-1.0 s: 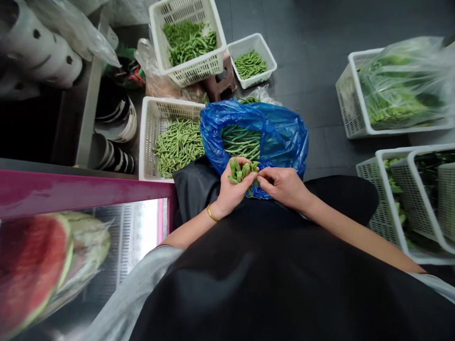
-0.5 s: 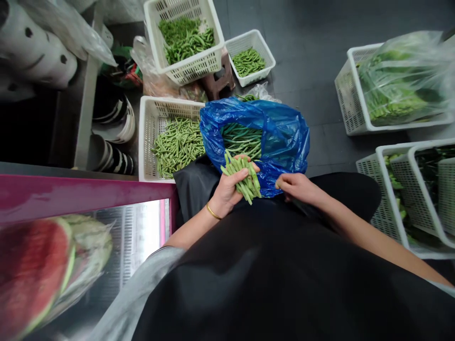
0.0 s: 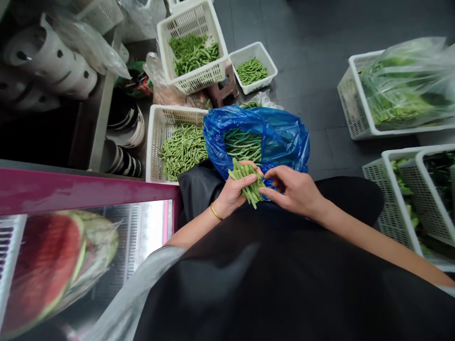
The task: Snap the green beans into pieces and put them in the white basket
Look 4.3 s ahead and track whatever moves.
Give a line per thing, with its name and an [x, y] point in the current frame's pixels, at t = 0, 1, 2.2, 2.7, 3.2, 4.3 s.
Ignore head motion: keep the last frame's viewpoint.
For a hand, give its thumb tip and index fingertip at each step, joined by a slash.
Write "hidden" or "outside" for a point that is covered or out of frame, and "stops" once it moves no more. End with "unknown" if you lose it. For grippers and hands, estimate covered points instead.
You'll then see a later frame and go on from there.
bunch of green bean pieces: [247, 182] [250, 181] [222, 158] hidden hidden hidden
green bean: hidden hidden hidden hidden [287, 138] [256, 174]
left hand: [256, 176]/[252, 168] [266, 182]/[258, 179] [224, 147]/[218, 146] [235, 148]/[233, 140] [245, 155]/[252, 164] [262, 173]/[265, 177]
right hand: [265, 185]/[269, 181] [264, 185]/[264, 190] [300, 180]/[296, 181] [245, 162]/[243, 162] [272, 145]/[272, 143] [290, 177]/[286, 169]

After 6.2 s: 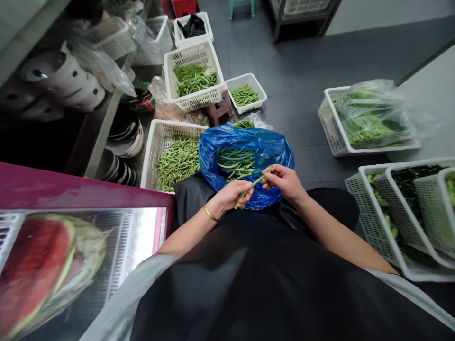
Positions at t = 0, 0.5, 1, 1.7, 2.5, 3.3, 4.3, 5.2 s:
blue plastic bag of beans: [247, 163] [247, 163] [247, 163] [247, 163] [247, 163] [247, 163] [247, 163] [251, 154]
green bean: [253, 185] [249, 193] [260, 189] hidden hidden hidden hidden hidden
bunch of green bean pieces: hidden hidden hidden [228, 180] [233, 192] [236, 189] [239, 194] [206, 148]
green bean: hidden hidden hidden hidden [242, 180] [254, 178] [235, 204] hidden
left hand: [256, 183]/[252, 193] [255, 180]/[249, 190] [266, 190]/[259, 197] [239, 168]/[241, 175] [244, 179]/[247, 182] [247, 179]/[243, 187] [250, 203]/[238, 203] [214, 143]/[212, 138]
right hand: [264, 174]/[264, 174] [252, 191]/[253, 194] [264, 179]/[265, 190] [249, 162]/[252, 166] [258, 191]/[261, 192] [247, 182]/[251, 184] [251, 199]/[258, 203] [285, 154]/[288, 148]

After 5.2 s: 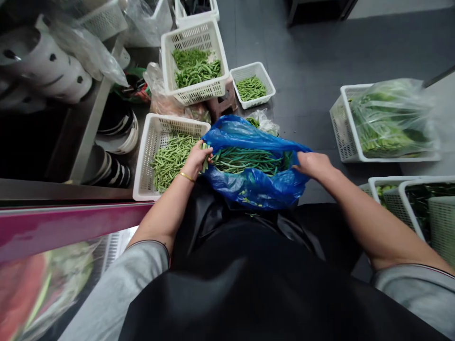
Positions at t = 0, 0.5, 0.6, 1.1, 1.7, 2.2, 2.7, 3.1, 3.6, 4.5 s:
bunch of green bean pieces: [205, 155] [223, 166] [226, 168] [244, 178] [234, 210] [233, 195] [241, 190] [239, 211] [231, 214] [239, 210]
green bean: hidden hidden hidden hidden hidden [246, 183] [244, 170] [267, 192] [260, 208] [254, 207]
right hand: [293, 166]/[298, 159] [276, 159]/[272, 142] [256, 173]/[252, 160] [263, 164]/[260, 156] [238, 167]/[238, 164] [252, 195]/[247, 193] [273, 178]/[271, 186] [288, 179]/[277, 176] [278, 194]/[276, 194] [258, 202]/[261, 204]

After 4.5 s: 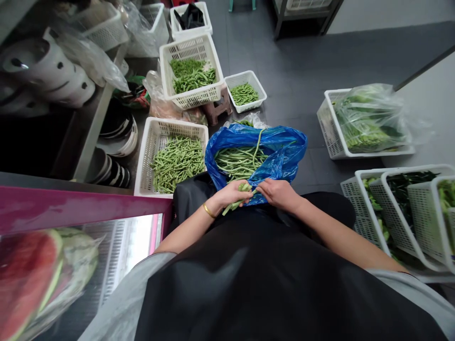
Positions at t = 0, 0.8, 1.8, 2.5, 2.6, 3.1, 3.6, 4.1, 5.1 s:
bunch of green bean pieces: [238, 196] [228, 191] [237, 196] [239, 198] [237, 200] [233, 197] [228, 190] [239, 193] [237, 198]
green bean: [257, 146] [254, 146] [259, 169] [252, 192] [246, 196] hidden hidden hidden hidden
green bean: hidden hidden hidden hidden hidden hidden hidden [246, 180] [250, 196]
left hand: [257, 197]/[250, 193] [241, 180]/[242, 177] [251, 185]/[252, 184] [252, 186]/[245, 187] [254, 193]/[247, 190] [243, 188]/[243, 187] [239, 178]/[236, 179] [251, 180]/[248, 180] [253, 185]/[247, 187]
right hand: [255, 189]/[257, 192] [250, 161]/[252, 162] [258, 198]/[255, 191] [250, 190]/[252, 191] [253, 189]/[257, 189] [267, 211]/[272, 214] [255, 159]/[258, 162] [255, 191]/[255, 198] [248, 199]/[249, 202]

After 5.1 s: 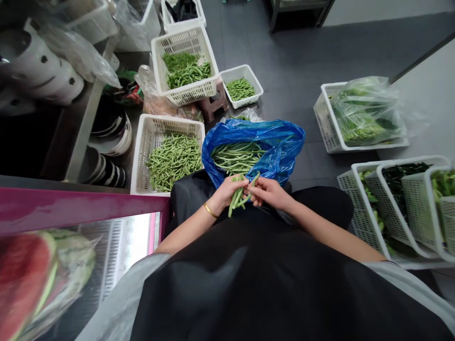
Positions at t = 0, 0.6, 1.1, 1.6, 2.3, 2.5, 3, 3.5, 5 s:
bunch of green bean pieces: [236, 193] [240, 196] [230, 188] [236, 184] [240, 190] [242, 200] [242, 199] [253, 197] [170, 134]
green bean: hidden hidden hidden [247, 159] [244, 164] [256, 187] [250, 194] [264, 181] hidden
left hand: [252, 180]/[246, 182] [259, 199]/[256, 197] [239, 180]/[238, 177] [248, 172]/[243, 172] [257, 188]/[250, 180] [260, 201]/[262, 190] [255, 190]/[252, 188] [257, 200]/[258, 200] [186, 137]/[176, 132]
right hand: [248, 194]/[249, 197] [257, 187]/[263, 193] [257, 155]/[256, 152] [246, 158]/[251, 161] [256, 211]/[262, 217] [259, 192]/[255, 190] [252, 179]/[253, 181] [264, 197]/[265, 196] [273, 185]/[272, 184]

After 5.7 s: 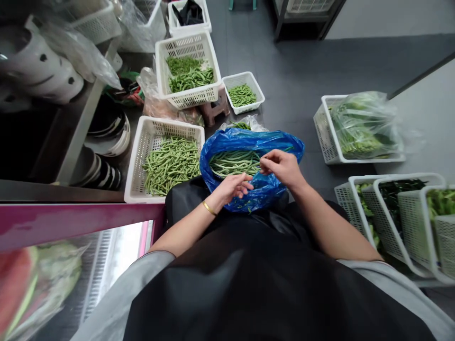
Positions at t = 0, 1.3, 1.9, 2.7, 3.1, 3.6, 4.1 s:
green bean: [256, 170] [253, 200] [249, 207] [223, 190] [233, 198] [230, 192] [242, 222]
green bean: hidden hidden hidden hidden [242, 181] [236, 189] [255, 201]
left hand: [248, 173]/[253, 180] [255, 203]/[252, 211] [254, 202]/[247, 208] [229, 169]/[228, 180] [244, 178]/[245, 186] [248, 193]/[242, 198] [257, 212]/[246, 219]
right hand: [260, 160]/[260, 163] [264, 182]/[264, 184] [250, 207]/[255, 210] [245, 169]/[247, 167] [247, 183]/[245, 184] [252, 205]/[256, 212] [269, 187]/[264, 186]

